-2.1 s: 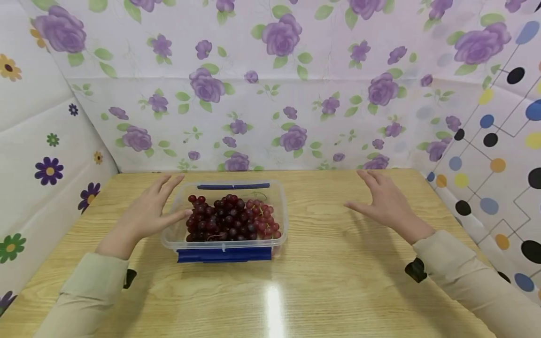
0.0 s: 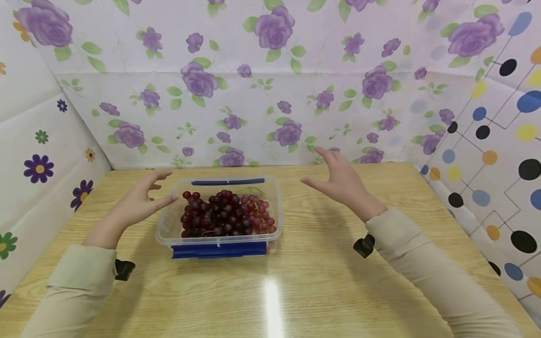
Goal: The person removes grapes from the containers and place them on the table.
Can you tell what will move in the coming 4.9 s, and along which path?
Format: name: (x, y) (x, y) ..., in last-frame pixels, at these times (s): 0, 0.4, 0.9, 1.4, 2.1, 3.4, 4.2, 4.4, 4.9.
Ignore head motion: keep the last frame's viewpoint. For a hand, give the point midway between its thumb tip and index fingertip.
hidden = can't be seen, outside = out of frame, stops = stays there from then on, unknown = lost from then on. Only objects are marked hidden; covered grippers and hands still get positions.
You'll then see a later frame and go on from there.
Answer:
left hand: (175, 182) (175, 183) (175, 184) (173, 183) (174, 185) (171, 192) stops
right hand: (304, 164) (297, 163) (288, 164) (278, 164) (263, 171) (247, 186) (247, 191) (247, 192) (245, 195)

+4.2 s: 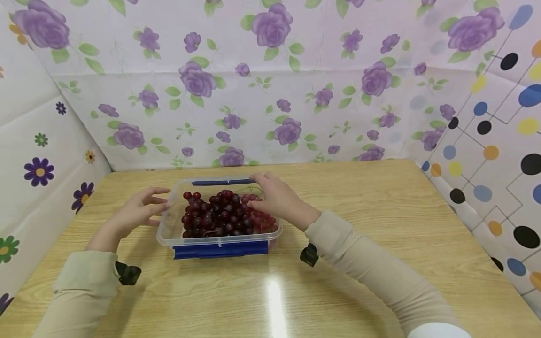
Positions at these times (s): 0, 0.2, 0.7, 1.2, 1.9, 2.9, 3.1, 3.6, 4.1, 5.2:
right hand: (247, 190) (247, 192) (245, 195) (245, 199) (249, 207) (250, 209) (250, 208) (250, 207) (248, 208) (242, 200)

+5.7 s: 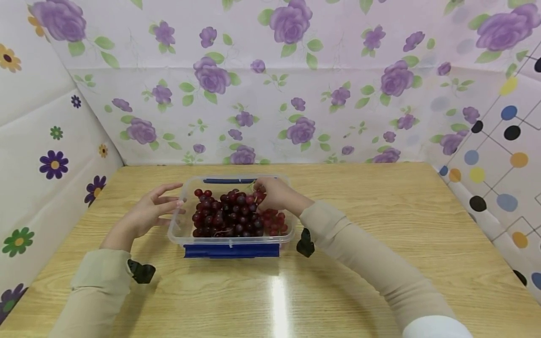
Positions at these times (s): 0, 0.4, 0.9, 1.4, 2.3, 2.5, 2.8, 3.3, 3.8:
light red grape bunch: (270, 216) (271, 215) (270, 214) (269, 211) (270, 204) (271, 201) (275, 197) (280, 191) (288, 185)
right hand: (253, 199) (254, 197) (254, 197) (256, 194) (261, 185) (262, 183) (268, 178) (275, 172) (283, 164)

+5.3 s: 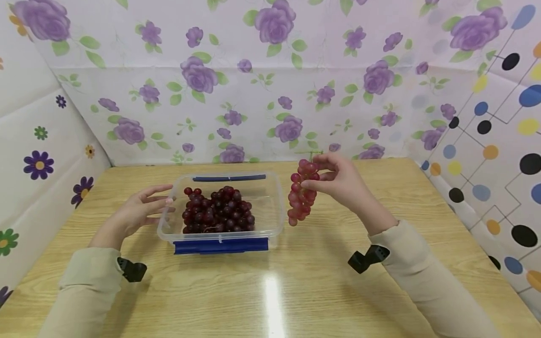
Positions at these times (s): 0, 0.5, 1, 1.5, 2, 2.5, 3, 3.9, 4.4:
light red grape bunch: (303, 191) (305, 208) (307, 219) (309, 223) (309, 218) (307, 215) (304, 216) stops
right hand: (303, 172) (307, 189) (308, 200) (309, 204) (308, 198) (303, 194) (299, 196) (296, 195) (297, 192)

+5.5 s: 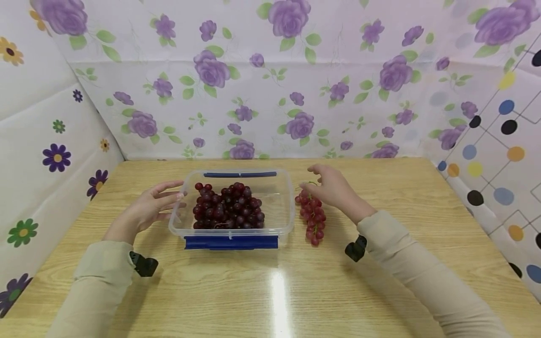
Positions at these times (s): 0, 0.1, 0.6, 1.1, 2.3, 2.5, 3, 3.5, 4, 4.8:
right hand: (300, 176) (298, 175) (285, 169) (266, 170) (241, 186) (239, 188) (238, 191) (238, 195) (238, 200) (238, 200)

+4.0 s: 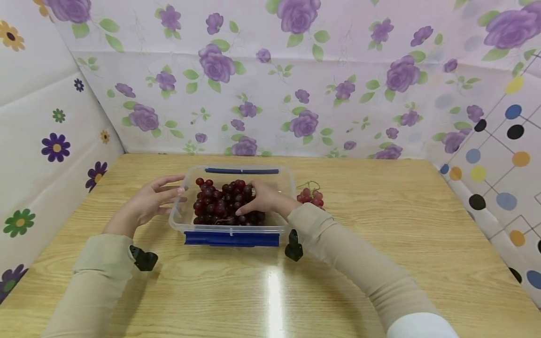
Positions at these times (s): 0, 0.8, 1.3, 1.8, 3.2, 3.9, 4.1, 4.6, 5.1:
dark purple grape bunch: (243, 204) (243, 204) (243, 204) (242, 204) (243, 204) (244, 200) (245, 199) (249, 197) (252, 195)
right hand: (240, 197) (240, 197) (240, 198) (239, 198) (239, 195) (241, 192) (241, 191) (244, 187) (248, 182)

